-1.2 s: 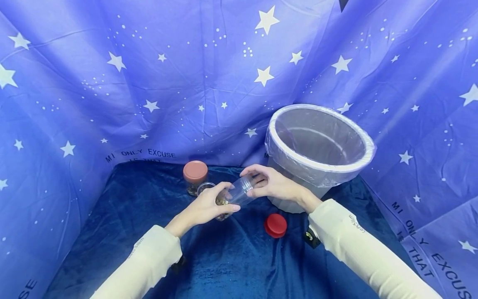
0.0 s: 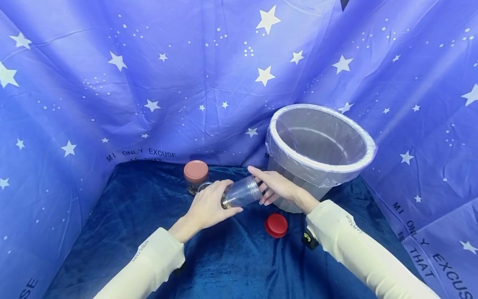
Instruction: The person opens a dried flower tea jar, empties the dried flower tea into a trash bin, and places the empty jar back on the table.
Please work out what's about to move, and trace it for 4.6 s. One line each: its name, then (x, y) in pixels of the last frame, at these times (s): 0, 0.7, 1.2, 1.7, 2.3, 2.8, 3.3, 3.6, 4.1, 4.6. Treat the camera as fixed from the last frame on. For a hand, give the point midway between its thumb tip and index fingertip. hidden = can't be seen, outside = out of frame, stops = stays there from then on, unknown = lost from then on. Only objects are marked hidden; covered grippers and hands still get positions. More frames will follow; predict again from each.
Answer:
clear plastic jar of dried flower tea: (236, 194) (235, 196) (235, 195) (232, 201) (231, 204) (230, 203) (228, 200) (226, 197) (223, 190) (218, 180)
clear plastic lid: (255, 188) (253, 191) (253, 185) (248, 184) (247, 184) (249, 178) (251, 168) (253, 165) (253, 174) (254, 186)
left hand: (243, 197) (243, 197) (244, 197) (243, 199) (242, 200) (238, 201) (236, 198) (233, 195) (230, 188) (225, 180)
right hand: (258, 177) (254, 183) (253, 180) (251, 184) (251, 185) (253, 177) (254, 167) (256, 163) (255, 175) (254, 186)

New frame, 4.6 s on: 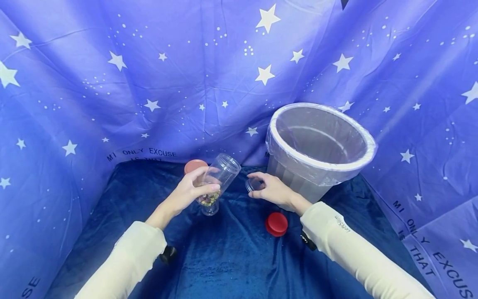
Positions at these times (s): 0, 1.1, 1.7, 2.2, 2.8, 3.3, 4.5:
clear plastic lid: (254, 185) (255, 198) (256, 202) (255, 207) (256, 208) hidden hidden
right hand: (254, 186) (257, 198) (259, 202) (258, 208) (259, 208) (259, 209) (248, 201)

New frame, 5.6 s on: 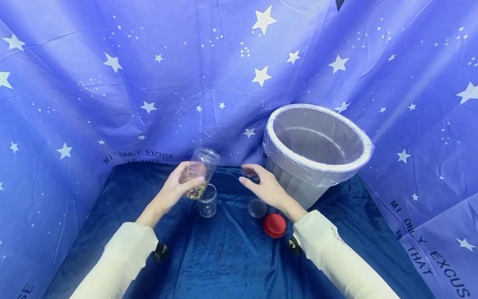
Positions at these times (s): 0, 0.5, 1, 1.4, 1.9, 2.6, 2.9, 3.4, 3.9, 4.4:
clear plastic jar of dried flower tea: (200, 174) (193, 169) (189, 162) (192, 154) (195, 148) (205, 144) (209, 141) (215, 138) (227, 134) (235, 135)
left hand: (206, 172) (198, 166) (195, 158) (195, 152) (198, 145) (210, 140) (216, 138) (220, 135) (231, 133) (240, 131)
right hand: (248, 173) (249, 159) (256, 142) (268, 131) (289, 122) (321, 118) (333, 118) (350, 118) (367, 121) (374, 135)

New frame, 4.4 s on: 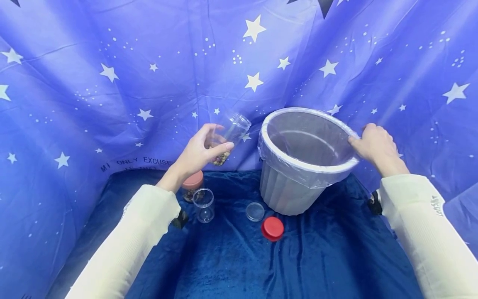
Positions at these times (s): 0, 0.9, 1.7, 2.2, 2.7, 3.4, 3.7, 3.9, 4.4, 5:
clear plastic jar of dried flower tea: (229, 139) (230, 126) (240, 123) (251, 124) (260, 129) (266, 130) (269, 128) (271, 129) (275, 130) (277, 131)
left hand: (233, 135) (236, 123) (239, 128) (250, 125) (260, 127) (263, 124) (265, 121) (267, 121) (273, 120) (276, 121)
right hand: (365, 136) (365, 149) stops

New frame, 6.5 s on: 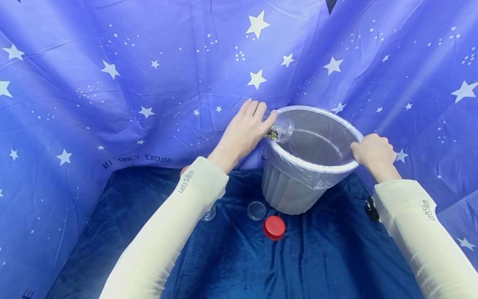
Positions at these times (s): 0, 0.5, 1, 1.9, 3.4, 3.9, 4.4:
left hand: (274, 115) (278, 114) (280, 116) (269, 121) (273, 128) (280, 127) (283, 124)

